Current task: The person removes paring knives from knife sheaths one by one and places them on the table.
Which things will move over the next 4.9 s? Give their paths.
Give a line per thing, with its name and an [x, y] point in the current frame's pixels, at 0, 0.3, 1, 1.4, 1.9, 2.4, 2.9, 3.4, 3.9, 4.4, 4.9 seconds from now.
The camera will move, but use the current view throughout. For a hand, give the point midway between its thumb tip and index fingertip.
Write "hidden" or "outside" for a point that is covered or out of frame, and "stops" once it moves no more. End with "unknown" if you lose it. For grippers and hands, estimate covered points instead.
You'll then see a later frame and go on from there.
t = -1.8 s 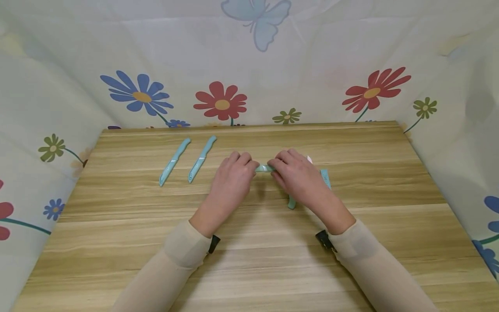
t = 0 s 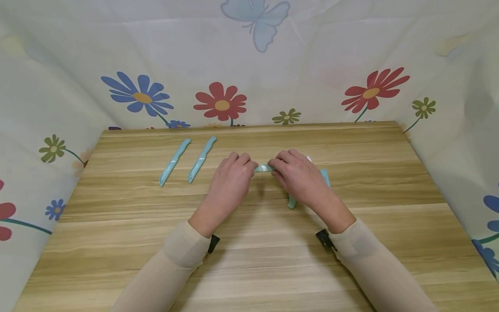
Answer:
left hand: [249, 170] [248, 170] [248, 170] [247, 171] [246, 170] [245, 171] [244, 171] [241, 171] [241, 169] stops

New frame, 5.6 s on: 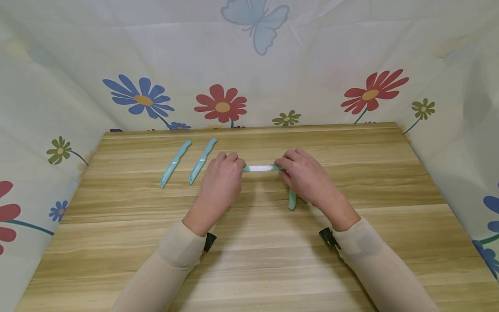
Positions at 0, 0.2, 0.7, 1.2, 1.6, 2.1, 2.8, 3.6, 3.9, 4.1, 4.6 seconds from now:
green-handled paring knife: [248, 169] [247, 168] [244, 167] [242, 166] [243, 165] [245, 166] [254, 171] [264, 182] [266, 184] stops
green knife sheath: [285, 168] [285, 168] [286, 168] [287, 169] [286, 170] [285, 171] [282, 173] [279, 183] [278, 185] stops
left hand: [236, 169] [234, 168] [232, 168] [230, 168] [231, 168] [235, 171] [245, 178] [257, 189] [258, 187] [259, 185] [263, 184]
right hand: [272, 169] [272, 169] [275, 168] [276, 167] [276, 167] [275, 169] [273, 169] [273, 179] [272, 182] stops

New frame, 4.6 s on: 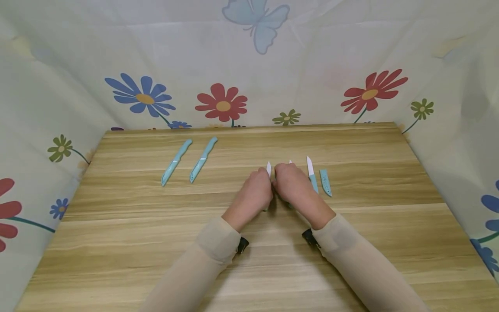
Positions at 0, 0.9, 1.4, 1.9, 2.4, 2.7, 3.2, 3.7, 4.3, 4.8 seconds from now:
left hand: [263, 182] [264, 184] [264, 184] [260, 181] [252, 175] [243, 171] [227, 161] [215, 152] [209, 143] [210, 142]
right hand: [271, 181] [273, 180] [273, 180] [271, 177] [268, 173] [265, 174] [255, 175] [246, 177] [237, 177] [237, 178]

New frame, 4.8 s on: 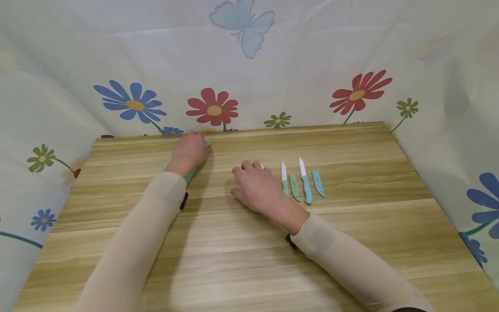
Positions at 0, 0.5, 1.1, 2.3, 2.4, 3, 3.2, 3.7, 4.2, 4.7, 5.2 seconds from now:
blue-handled paring knife: [196, 162] [198, 161] [199, 163] [206, 168] [207, 168] [209, 167] [211, 166] [215, 161] [222, 157] [230, 156] [239, 157]
blue knife sheath: [190, 177] [192, 176] [196, 180] [213, 181] [213, 181] [217, 179] [219, 178] [225, 172] [234, 168] [245, 162] [255, 159]
left hand: [202, 146] [202, 148] [199, 151] [198, 153] [198, 154] [197, 153] [197, 152] [200, 149] [201, 141] [207, 143] [213, 150]
right hand: [229, 181] [227, 181] [223, 183] [213, 187] [214, 185] [218, 184] [219, 183] [228, 179] [236, 175] [247, 167] [258, 164]

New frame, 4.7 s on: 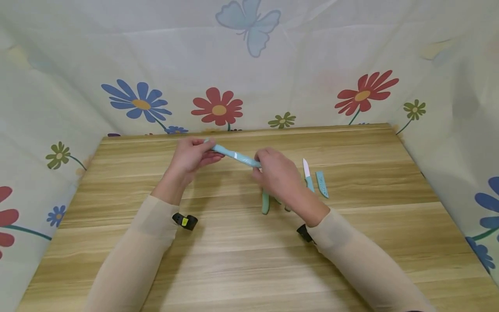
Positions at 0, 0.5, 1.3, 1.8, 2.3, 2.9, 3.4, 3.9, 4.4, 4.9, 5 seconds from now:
blue-handled paring knife: [234, 155] [243, 157] [253, 166] [254, 170] stops
blue knife sheath: [249, 161] [259, 159] [269, 165] stops
left hand: [211, 142] [217, 150] [226, 162] [229, 166] [228, 166] [225, 162] [236, 164] [246, 170] stops
right hand: [251, 166] [261, 164] [271, 168] [272, 170] stops

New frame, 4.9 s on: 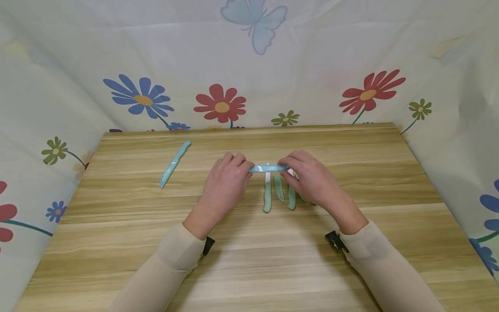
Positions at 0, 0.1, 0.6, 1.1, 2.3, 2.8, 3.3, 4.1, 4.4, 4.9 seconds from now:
right hand: [274, 170] [274, 171] [262, 170] [262, 173] [262, 174] [263, 174] stops

